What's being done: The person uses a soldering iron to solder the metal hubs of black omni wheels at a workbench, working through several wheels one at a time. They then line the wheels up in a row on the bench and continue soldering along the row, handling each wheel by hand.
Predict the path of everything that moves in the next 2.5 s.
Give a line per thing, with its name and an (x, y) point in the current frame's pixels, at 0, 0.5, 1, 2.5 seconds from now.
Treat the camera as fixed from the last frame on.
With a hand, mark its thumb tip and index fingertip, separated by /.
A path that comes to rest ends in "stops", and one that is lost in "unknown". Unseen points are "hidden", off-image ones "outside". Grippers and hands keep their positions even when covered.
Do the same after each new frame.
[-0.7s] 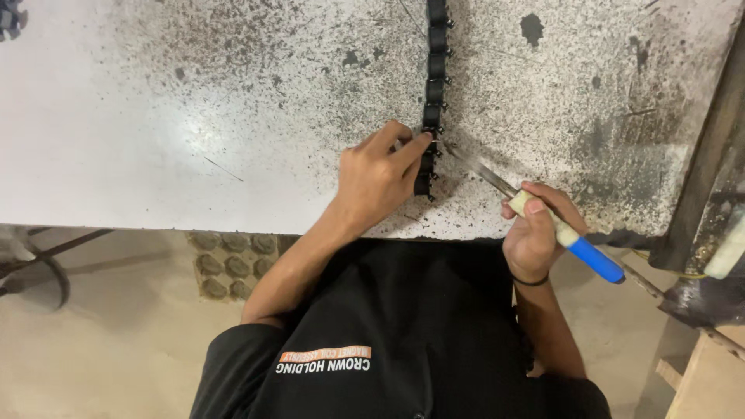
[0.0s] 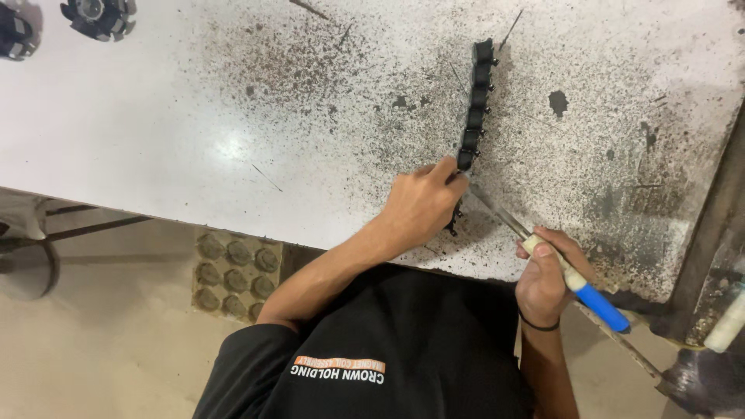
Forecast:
left hand: (450, 192)/(457, 183) (451, 192)/(462, 182) (454, 195)/(455, 190) (447, 168)/(460, 160)

